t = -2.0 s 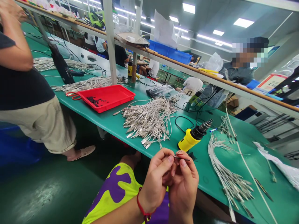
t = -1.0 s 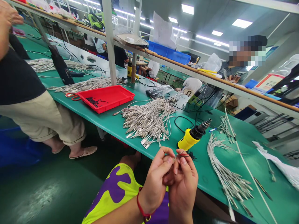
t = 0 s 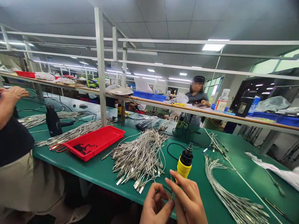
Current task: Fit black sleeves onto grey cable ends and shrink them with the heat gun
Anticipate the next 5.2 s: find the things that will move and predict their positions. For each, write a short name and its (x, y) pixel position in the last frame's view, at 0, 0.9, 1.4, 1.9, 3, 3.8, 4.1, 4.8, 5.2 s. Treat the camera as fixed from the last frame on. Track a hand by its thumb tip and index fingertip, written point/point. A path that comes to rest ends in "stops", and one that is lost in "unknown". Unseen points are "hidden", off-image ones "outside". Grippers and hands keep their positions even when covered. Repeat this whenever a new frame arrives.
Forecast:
grey cable with exposed wire ends: (171, 198) (172, 199) (170, 197) (168, 195) (170, 198) (174, 204) (174, 205) (171, 209) (173, 209)
left hand: (173, 200)/(164, 198) (173, 195)/(174, 196) unknown
right hand: (177, 196)/(167, 183) (179, 193)/(174, 185) unknown

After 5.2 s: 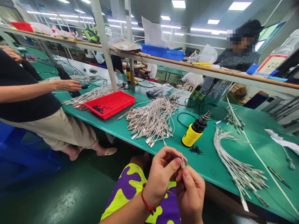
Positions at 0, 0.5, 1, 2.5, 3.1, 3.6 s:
grey cable with exposed wire ends: (183, 166) (184, 166) (184, 166) (185, 166) (203, 180) (205, 143)
left hand: (182, 160)/(180, 158) (184, 161)/(181, 159) (184, 160)/(181, 159) (184, 159)/(182, 158) (194, 159)/(197, 163) (183, 156)/(178, 159)
right hand: (184, 172)/(180, 184) (185, 173)/(181, 186) (186, 173)/(181, 185) (186, 173)/(181, 185) (217, 161)/(208, 173) (243, 117)/(237, 124)

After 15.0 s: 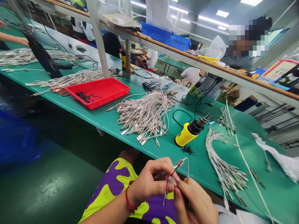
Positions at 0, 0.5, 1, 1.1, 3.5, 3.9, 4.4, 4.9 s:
grey cable with exposed wire ends: (182, 167) (180, 168) (180, 170) (180, 171) (179, 177) (179, 175) (178, 174) (175, 173)
left hand: (176, 193)/(178, 184) (175, 184)/(178, 183) (176, 182)/(179, 186) (178, 185)/(180, 187) (182, 199)/(179, 191) (179, 184)/(176, 183) (176, 177)/(174, 176) (171, 171)/(168, 174)
right hand: (178, 189)/(173, 185) (177, 190)/(175, 188) (176, 193)/(173, 191) (178, 193)/(174, 189) (177, 202)/(174, 195) (178, 199)/(173, 193) (176, 197)/(171, 191) (174, 194)/(169, 187)

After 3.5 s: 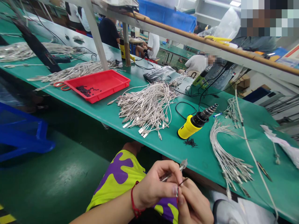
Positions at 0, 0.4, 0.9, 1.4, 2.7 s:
grey cable with exposed wire ends: (180, 171) (180, 170) (178, 169) (176, 167) (141, 133)
left hand: (183, 195)/(179, 186) (180, 180)/(177, 178) (176, 172)/(175, 170) (171, 165)/(168, 168) (141, 129)/(145, 130)
right hand: (177, 196)/(175, 189) (178, 193)/(173, 188) (177, 191)/(171, 186) (174, 187)/(169, 181) (162, 76)/(165, 76)

